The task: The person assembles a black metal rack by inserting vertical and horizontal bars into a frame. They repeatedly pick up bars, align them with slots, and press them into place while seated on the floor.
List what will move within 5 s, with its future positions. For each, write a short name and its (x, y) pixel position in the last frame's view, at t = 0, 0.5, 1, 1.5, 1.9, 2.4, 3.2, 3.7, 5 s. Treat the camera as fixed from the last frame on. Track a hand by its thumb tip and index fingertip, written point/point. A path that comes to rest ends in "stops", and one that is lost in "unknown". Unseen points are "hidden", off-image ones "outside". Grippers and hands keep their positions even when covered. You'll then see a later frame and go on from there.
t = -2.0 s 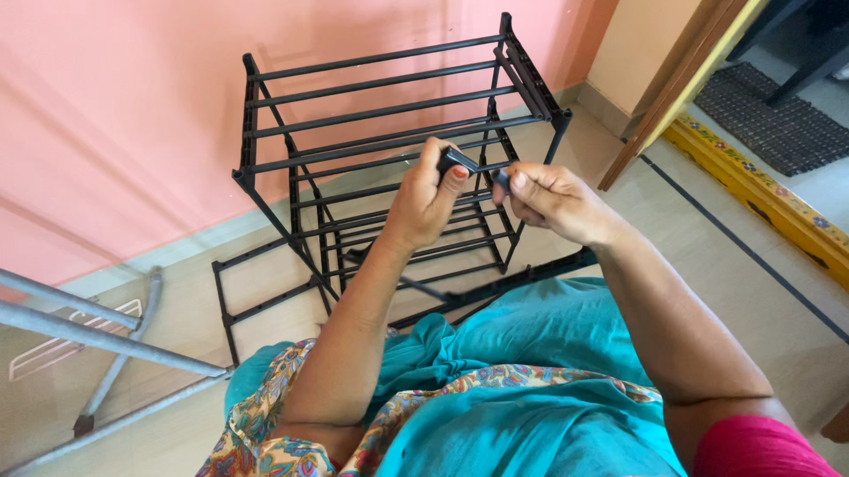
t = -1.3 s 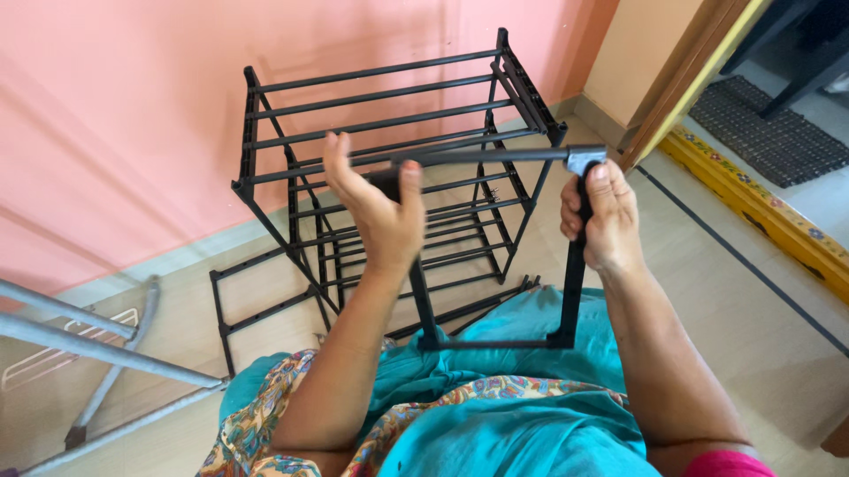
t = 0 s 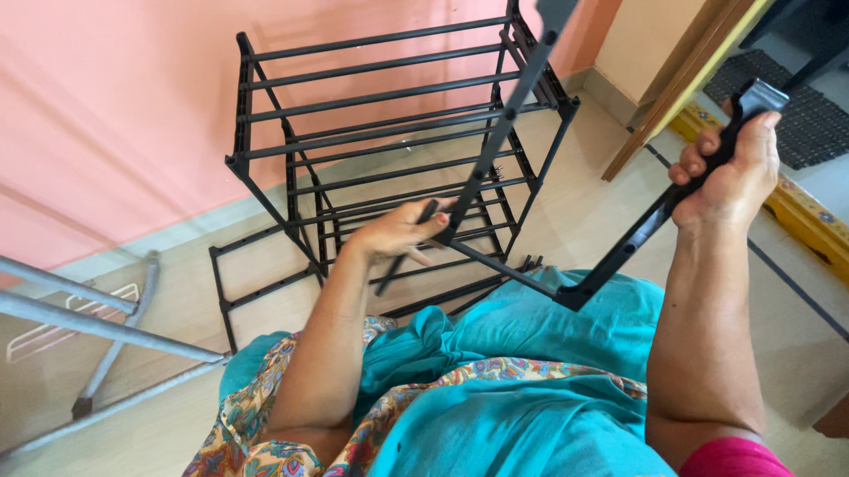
black plastic side bracket with holes: (504, 122) (567, 110) (576, 80) (342, 66) (338, 87) (322, 91) stops
black plastic side bracket with holes: (667, 201) (704, 200) (655, 217) (726, 246) (695, 225) (718, 115) (705, 100) (554, 149) (410, 75)
short black rod: (405, 248) (492, 234) (406, 186) (338, 149) (332, 136) (377, 159) (410, 184) (484, 237) (416, 224)
short black rod: (504, 269) (515, 244) (556, 251) (613, 246) (576, 241) (543, 245) (513, 206) (465, 158) (410, 161)
left hand: (446, 216)/(455, 206) (506, 195)/(495, 197) (511, 199)/(501, 184) (353, 117)/(351, 143) (344, 124)/(339, 146) (407, 152)/(406, 155) (450, 164)/(443, 177) (496, 192)/(520, 184) (423, 165)/(427, 164)
right hand: (778, 124)/(733, 110) (512, 253)/(524, 212) (507, 236)/(501, 220) (559, 225)/(556, 199) (528, 224)/(519, 197) (491, 249)/(472, 216) (665, 178)/(637, 149) (563, 174)/(538, 187) (447, 106)/(434, 99)

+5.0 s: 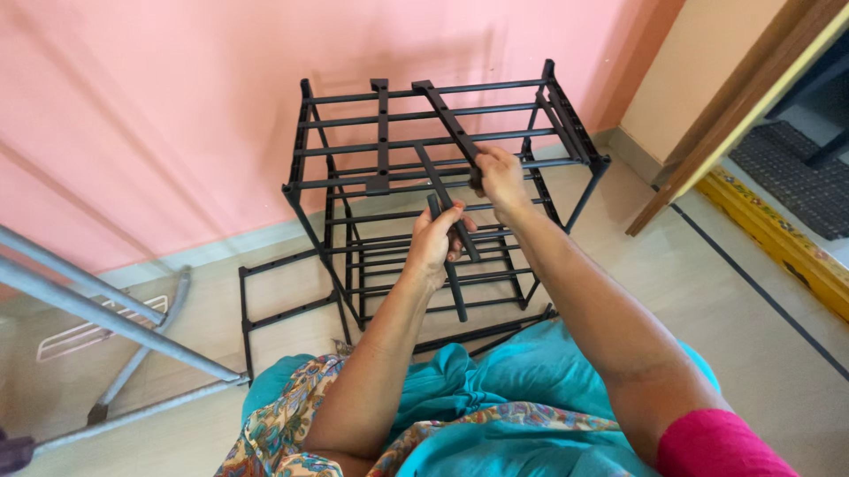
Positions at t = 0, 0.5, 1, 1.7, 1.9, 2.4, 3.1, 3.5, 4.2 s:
black plastic side bracket with holes: (452, 130) (430, 126) (427, 138) stops
short black rod: (448, 260) (424, 259) (450, 256) (549, 137) (540, 128) (541, 115) (542, 122) (539, 140) (539, 140)
short black rod: (447, 203) (429, 209) (450, 206) (523, 129) (529, 126) (532, 110) (534, 122) (532, 142) (532, 142)
left hand: (457, 207)/(460, 207) (439, 208)/(452, 212) (458, 205)/(472, 203) (471, 204)/(488, 200) (474, 215)/(495, 216) (479, 226)/(496, 229) (481, 229)/(495, 230) (488, 252)/(498, 248) outside/(406, 465)
right hand: (480, 157)/(468, 151) (448, 157)/(445, 155) (474, 264)/(475, 225) (543, 192)/(548, 144) (545, 168)/(552, 126) (549, 158)/(558, 114) (541, 167)/(552, 129) (513, 232)/(519, 202) (481, 330)/(472, 299)

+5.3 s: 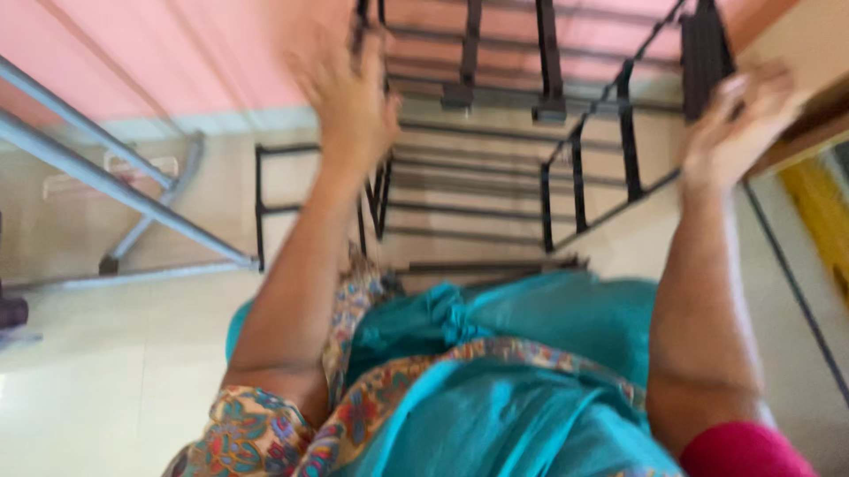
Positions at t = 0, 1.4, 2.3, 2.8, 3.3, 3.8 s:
black metal rack: (511, 106) (523, 120) (510, 122) stops
short black rod: (700, 66) (700, 66) (733, 39) (762, 4) outside outside
short black rod: (690, 69) (690, 69) (724, 39) (752, 4) (841, 6) outside
short black rod: (711, 64) (711, 64) (749, 34) outside outside outside
short black rod: (720, 62) (720, 62) (757, 32) (777, 1) outside outside
left hand: (393, 101)/(377, 38) (335, 127)/(345, 93) (382, 125)/(377, 53) (622, 109)/(631, 83) (728, 29)/(720, 69) (700, 11)/(698, 35)
right hand: (777, 93)/(774, 69) (784, 117)/(751, 110) (679, 104)/(719, 55) (699, 92)/(737, 37) (705, 79)/outside (818, 25)/(792, 27)

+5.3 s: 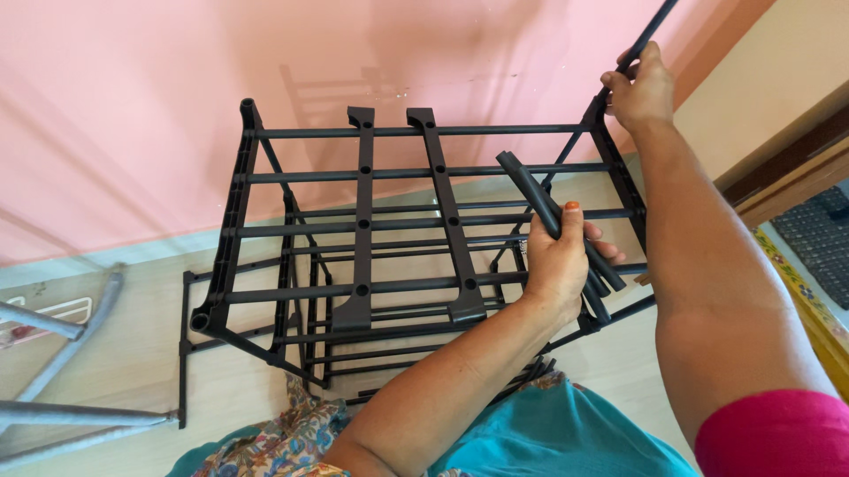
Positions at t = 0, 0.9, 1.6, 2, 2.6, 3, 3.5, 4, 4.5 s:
short black rod: (554, 238) (560, 218) (592, 278) (590, 260) (584, 268) (591, 270) (580, 266) (600, 292) (674, 315)
short black rod: (560, 232) (564, 217) (594, 278) (590, 260) hidden hidden hidden hidden (649, 301)
short black rod: (568, 223) (577, 220) (729, 227) (848, 239) (804, 236) (798, 234) (825, 235) (812, 254) (812, 254)
short black rod: (641, 44) (626, 71) stops
left hand: (573, 204)/(577, 216) (585, 207)/(587, 212) (634, 268)/(634, 264) (624, 265)/(619, 251) (606, 278)/(604, 253) (608, 281)/(607, 256) (602, 278)/(605, 253) (636, 285)/(609, 274) (633, 367)/(629, 367)
right hand: (610, 76)/(625, 62) (596, 103)/(621, 79) (708, 204)/(697, 205) (740, 233)/(757, 222) (710, 238)/(730, 227) (702, 246)/(726, 234) (703, 244)/(735, 238) (721, 254)/(767, 240) (733, 266)/(723, 244)

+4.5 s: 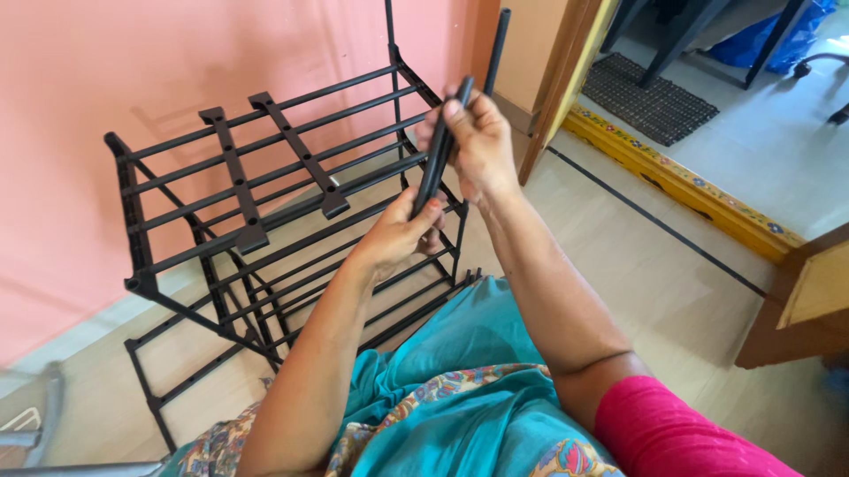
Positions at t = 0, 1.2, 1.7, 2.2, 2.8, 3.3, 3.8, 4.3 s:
short black rod: (439, 152) (89, 63) (90, 47) (89, 70) (72, 97) (51, 83) (24, 138) (24, 138)
short black rod: (432, 156) (74, 63) (107, 40) (71, 49) (38, 70) (55, 78) (125, 157) (100, 188)
left hand: (439, 200)/(442, 205) (146, 137)/(157, 151) (129, 155)/(86, 131) (146, 168)/(103, 136) (142, 173)/(104, 136) (138, 165)/(81, 140) (109, 256)/(106, 240) (165, 267)/(133, 258)
right hand: (448, 104)/(443, 96) (62, 79)/(69, 92) (67, 44)/(86, 47) (68, 77)/(85, 76) (51, 99)/(65, 88) (57, 97)/(74, 81) (102, 105)/(77, 117) (97, 182)/(78, 190)

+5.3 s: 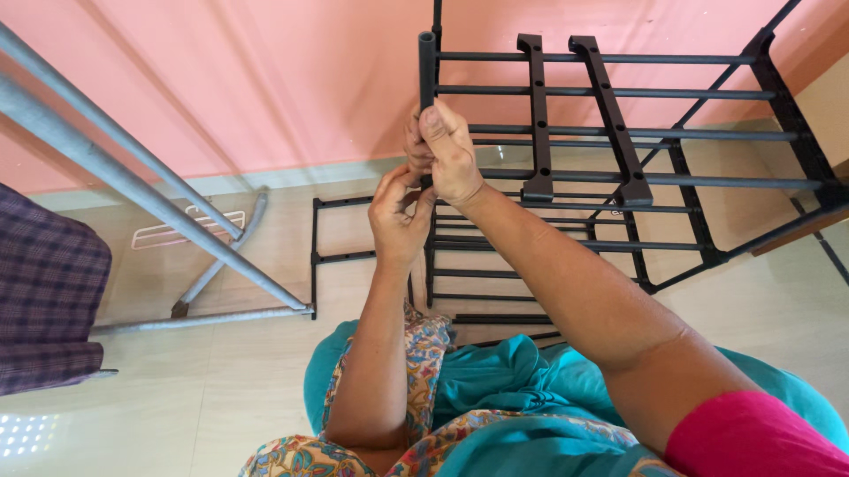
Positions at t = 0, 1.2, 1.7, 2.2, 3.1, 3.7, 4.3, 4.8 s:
short black rod: (438, 13) (438, 13) (438, 13) (438, 13) outside outside outside outside
short black rod: (427, 106) (423, 107) (415, 110) (420, 114) (432, 114) (415, 115) (397, 132) (370, 158)
left hand: (436, 187)/(425, 173) (426, 186)/(418, 178) (431, 185)/(417, 177) (423, 130)/(428, 117) (422, 116)/(440, 147) (406, 123)/(429, 142) (382, 142)/(407, 154) (787, 222)/(803, 171)
right hand: (433, 110)/(419, 137) (411, 89)/(409, 123) (411, 92)/(408, 134) (505, 1)/(456, 17) outside outside (718, 164)/(743, 132) outside

